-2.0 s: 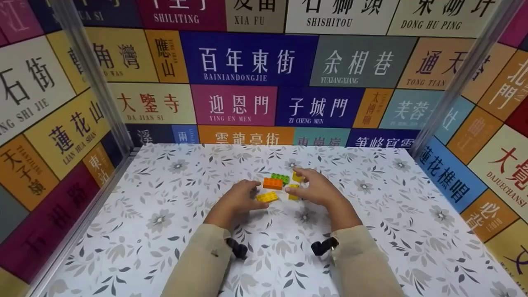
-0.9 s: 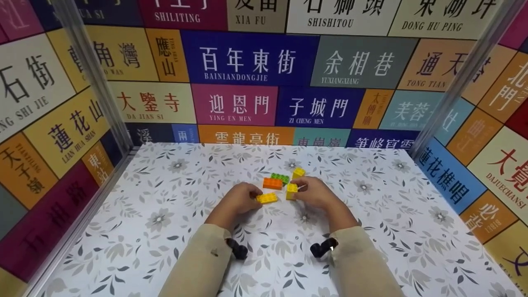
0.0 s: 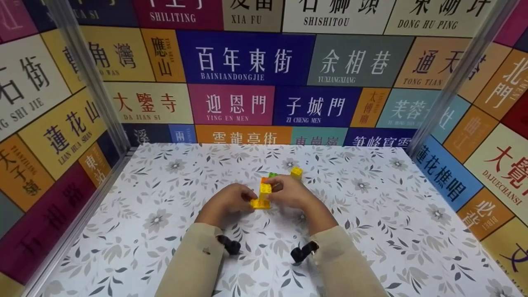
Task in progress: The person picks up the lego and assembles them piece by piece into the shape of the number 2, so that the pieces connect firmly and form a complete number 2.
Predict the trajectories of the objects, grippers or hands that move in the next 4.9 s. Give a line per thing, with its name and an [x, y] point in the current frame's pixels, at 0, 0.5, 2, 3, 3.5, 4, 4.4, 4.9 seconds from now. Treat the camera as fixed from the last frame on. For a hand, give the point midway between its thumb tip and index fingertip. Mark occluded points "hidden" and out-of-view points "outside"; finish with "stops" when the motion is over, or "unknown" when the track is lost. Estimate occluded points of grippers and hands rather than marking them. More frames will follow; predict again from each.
small yellow lego brick: [265, 191] [256, 197] stops
right hand: [270, 186] [260, 191] [259, 194] [262, 193] [263, 191] [280, 177] stops

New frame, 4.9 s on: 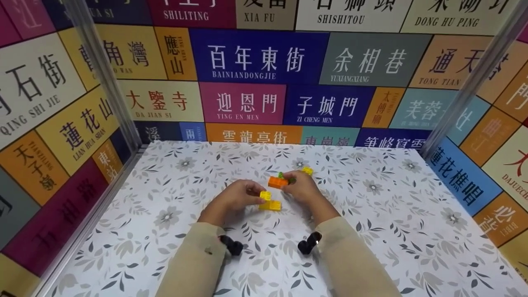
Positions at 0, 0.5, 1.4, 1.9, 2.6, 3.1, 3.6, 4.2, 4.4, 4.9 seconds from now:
orange lego brick: [278, 183] [278, 183] [277, 184] [273, 190] stops
right hand: [287, 178] [287, 178] [286, 179] [283, 184] [282, 187] [282, 188] [282, 188] [282, 189] [282, 189] [288, 180]

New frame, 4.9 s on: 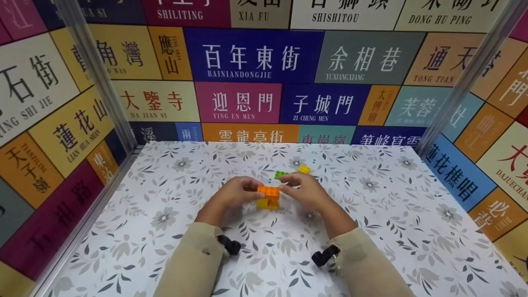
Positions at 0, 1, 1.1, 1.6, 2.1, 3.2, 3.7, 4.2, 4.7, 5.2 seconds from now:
small yellow lego brick: [304, 170] [304, 170] [304, 170] [303, 172] [304, 172] [284, 173] [274, 181] stops
right hand: [285, 179] [315, 170] [315, 170] [311, 167] [311, 165] [291, 167] [281, 175] [280, 178] stops

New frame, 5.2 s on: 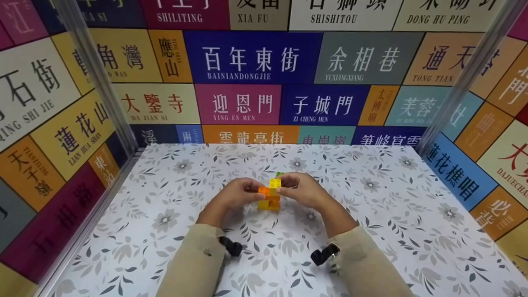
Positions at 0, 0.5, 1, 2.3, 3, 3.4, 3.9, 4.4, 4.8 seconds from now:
flat green lego plate: [280, 175] [280, 175] [280, 175] [280, 175] [284, 176] [285, 176] [284, 174] [281, 163] [276, 167]
right hand: [281, 182] [281, 181] [281, 182] [297, 166] [294, 172] [292, 172] [292, 170] [289, 161] [285, 165]

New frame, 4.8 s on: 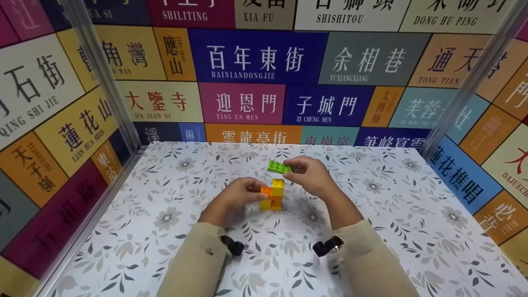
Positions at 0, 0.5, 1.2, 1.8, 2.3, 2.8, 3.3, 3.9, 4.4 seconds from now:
flat green lego plate: [280, 167] [275, 175] [272, 179] [272, 179] [273, 179] [273, 180] [273, 180] [273, 181] [274, 173]
right hand: [288, 165] [284, 172] [282, 176] [282, 175] [282, 174] [281, 175] [282, 176] [284, 187] [285, 180]

